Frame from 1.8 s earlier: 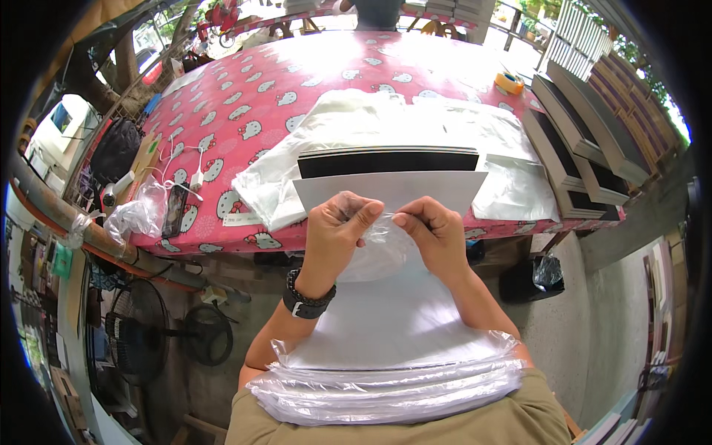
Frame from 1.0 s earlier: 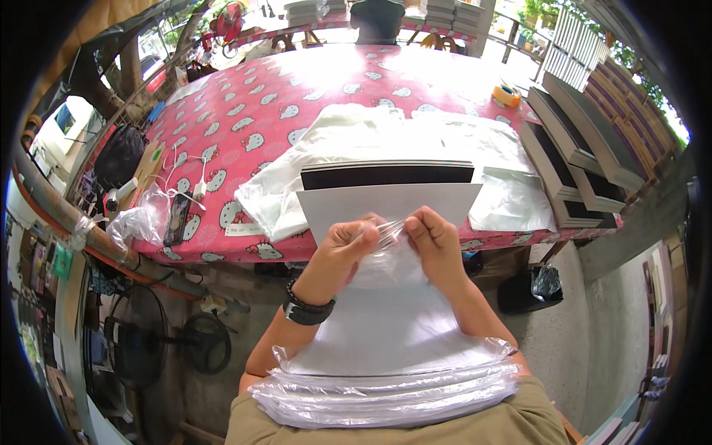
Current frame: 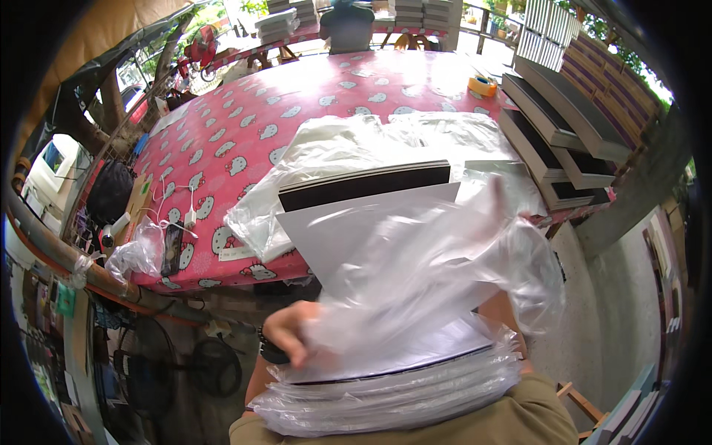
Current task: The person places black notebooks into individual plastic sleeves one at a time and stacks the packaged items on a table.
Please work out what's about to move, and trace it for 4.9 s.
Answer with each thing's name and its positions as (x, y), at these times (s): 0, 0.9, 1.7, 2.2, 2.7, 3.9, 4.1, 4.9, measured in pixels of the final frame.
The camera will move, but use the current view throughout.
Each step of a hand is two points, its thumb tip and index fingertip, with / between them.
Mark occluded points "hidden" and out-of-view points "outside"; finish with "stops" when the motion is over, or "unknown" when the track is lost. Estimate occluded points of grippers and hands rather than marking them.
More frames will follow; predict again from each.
clear plastic sleeve: (428, 273) (371, 226) (387, 307) (388, 333) (379, 337) (388, 343) stops
clear plastic sleeve: hidden hidden hidden hidden (495, 194) (392, 253) (377, 262) (384, 256)
black and white board: (356, 228) (371, 244) (387, 307) (383, 334) (373, 338) (380, 346) stops
left hand: (283, 331)/(318, 304) (274, 225)/(272, 208) (322, 298)/(323, 301) (298, 305)/(317, 304) (317, 313)/(319, 310) (349, 301)/(344, 266) (378, 249)/(379, 231) (356, 208)/(364, 229)
right hand: (497, 272)/(486, 270) (463, 198)/(460, 198) (425, 279)/(424, 273) (466, 294)/(442, 300) (487, 213)/(485, 218) (436, 233)/(431, 198) (393, 244)/(386, 202) (404, 212)/(409, 211)

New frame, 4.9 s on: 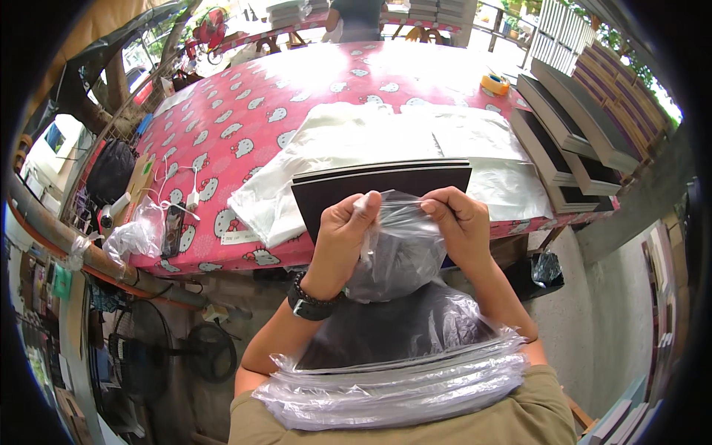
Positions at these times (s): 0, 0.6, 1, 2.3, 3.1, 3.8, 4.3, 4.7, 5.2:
clear plastic sleeve: (398, 247) (391, 281) (353, 280) (411, 257) (385, 325) (390, 316) stops
bundle of plastic sleeves: (309, 150) (309, 150) (309, 150) (309, 150) (309, 150) (297, 158) (361, 104) (476, 100) (490, 163)
black and white board: (373, 195) (373, 195) (373, 195) (398, 265) (383, 328) (388, 318) stops
left hand: (374, 196)/(381, 218) (409, 279)/(391, 219) (232, 222)/(259, 201) (287, 238)/(287, 216) (319, 282)/(315, 281) (292, 231)/(266, 207) (327, 94)/(345, 55) (307, 115)/(292, 45) (297, 269)/(283, 239)
right hand: (422, 203)/(427, 202) (409, 269)/(414, 267) (455, 342)/(439, 333) (484, 225)/(487, 212) (431, 273)/(432, 271) (455, 263)/(454, 261) (429, 140)/(450, 93) (510, 59)/(504, 59) (502, 167)/(499, 157)

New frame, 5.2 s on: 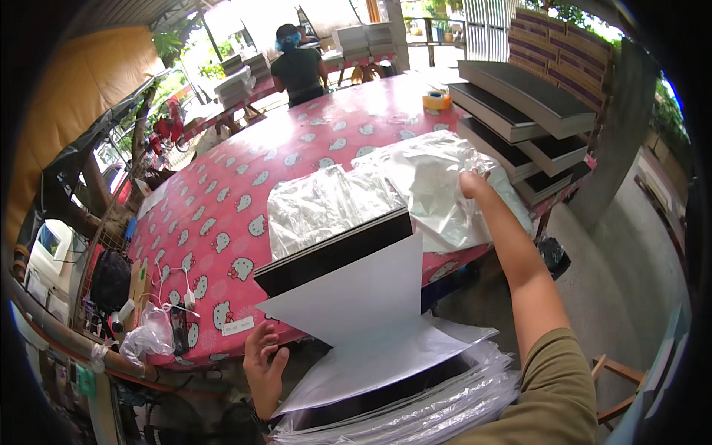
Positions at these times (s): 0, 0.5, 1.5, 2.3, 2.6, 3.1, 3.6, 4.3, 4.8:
clear plastic sleeve: hidden hidden (464, 181) (381, 294) (380, 313) (372, 322) (435, 338) (374, 373) (327, 336)
bundle of plastic sleeves: (445, 187) (449, 187) (408, 212) stops
left hand: (283, 350)/(264, 327) (304, 355)/(302, 348) (254, 346)/(242, 327) (360, 283)/(364, 276) (360, 279)/(364, 274) (351, 283)/(358, 294) (283, 339)/(305, 333) (319, 391)/(370, 309) (218, 332)/(228, 324)
right hand: (461, 184)/(456, 174) (431, 201)/(441, 183) (481, 174)/(476, 169) (372, 272)/(373, 259) (380, 268)/(392, 265) (373, 276)/(382, 272) (525, 189)/(507, 209) (354, 252)/(366, 248) (405, 261)/(413, 263)

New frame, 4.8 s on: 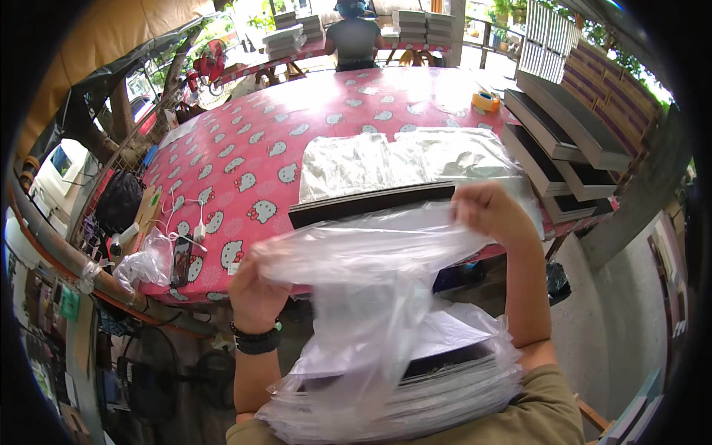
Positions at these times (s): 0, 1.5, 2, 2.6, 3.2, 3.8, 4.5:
clear plastic sleeve: (367, 284) (380, 236) (381, 279) (397, 352) (397, 367) (390, 355) (396, 374)
black and white board: (373, 239) (379, 258) (381, 281) (393, 352) (392, 367) (387, 356) (394, 373)
left hand: (243, 259)/(258, 252) (295, 231)/(277, 209) (303, 277)/(313, 282) (337, 311)/(331, 311) (336, 331)/(337, 330) (298, 311)/(306, 305) (355, 333)/(360, 327)
right hand: (457, 228)/(461, 234) (473, 209)/(467, 205) (477, 254)/(464, 245) (436, 288)/(437, 283) (434, 316)/(429, 304) (467, 280)/(457, 275) (428, 324)/(422, 321)

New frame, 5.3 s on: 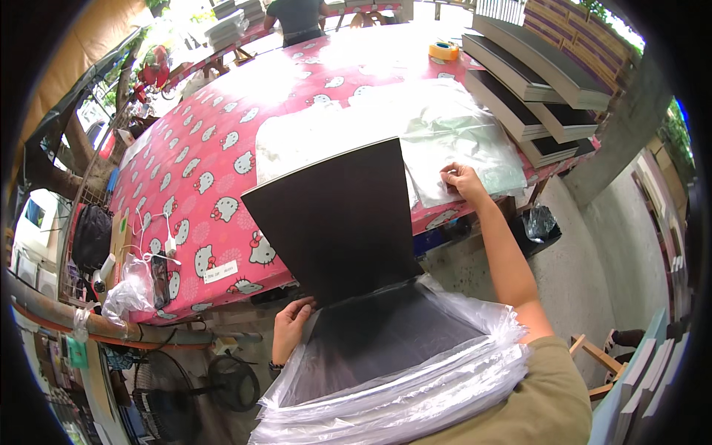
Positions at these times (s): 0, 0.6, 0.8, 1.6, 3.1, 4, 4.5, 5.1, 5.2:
clear plastic sleeve: (456, 150) (493, 141) (464, 142) (343, 281) (447, 211) (323, 326) (336, 265) (343, 270) (347, 283)
black and white board: (339, 222) (339, 222) (339, 222) (339, 222) (339, 222) (339, 222) (339, 222) (352, 276) (356, 294)
left hand: (307, 305)/(311, 299) (265, 297)/(266, 285) (273, 306)/(259, 259) (333, 232)/(338, 234) (156, 318)/(157, 312) (210, 291)/(237, 269) (221, 254)/(236, 247) (248, 269)/(245, 264) (255, 278)/(260, 280)
right hand: (443, 173)/(441, 175) (551, 111)/(542, 108) (454, 180)/(448, 178) (353, 232)/(357, 232) (540, 165)/(532, 161) (460, 333)/(434, 339) (424, 193)/(423, 183) (443, 203)/(447, 210) (451, 205)/(442, 202)

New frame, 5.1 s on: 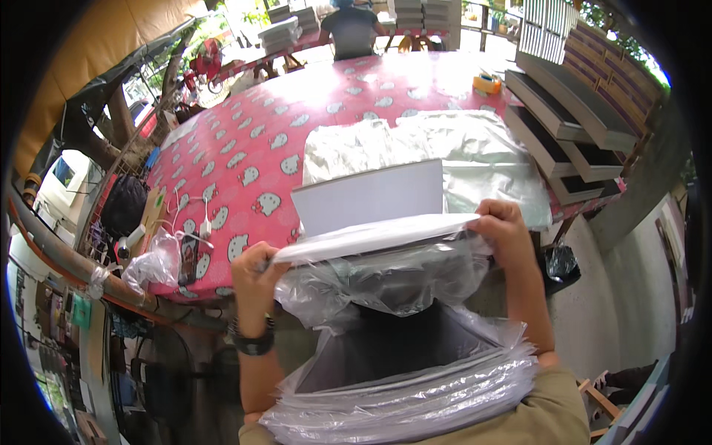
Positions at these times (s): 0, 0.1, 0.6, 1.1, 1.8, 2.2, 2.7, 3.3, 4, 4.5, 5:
clear plastic sleeve: (380, 267) (384, 279) (398, 302) (398, 352) (405, 348) stops
clear plastic sleeve: hidden hidden hidden (182, 297) (370, 260) (378, 273) (389, 272) (392, 279) (375, 282) (360, 282) (336, 297)
black and white board: (384, 278) (386, 294) (398, 305) (395, 351) (402, 350) stops
left hand: (286, 259)/(283, 255) (292, 268)/(295, 271) (335, 314)/(336, 310) (99, 302)/(96, 292) (379, 240)/(371, 217) (373, 238)/(379, 232) (337, 235)/(346, 258) (360, 271)/(365, 276) (371, 272)/(347, 222) (233, 246)/(250, 222) (217, 279)/(243, 248)
right hand: (472, 223)/(475, 229) (479, 224)/(471, 222) (442, 293)/(440, 290) (435, 331)/(412, 330) (400, 219)/(397, 222) (387, 245)/(392, 249) (395, 228)/(394, 235) (395, 228)/(390, 235) (376, 281)/(375, 276) (463, 319)/(442, 310) (455, 347)/(433, 341)

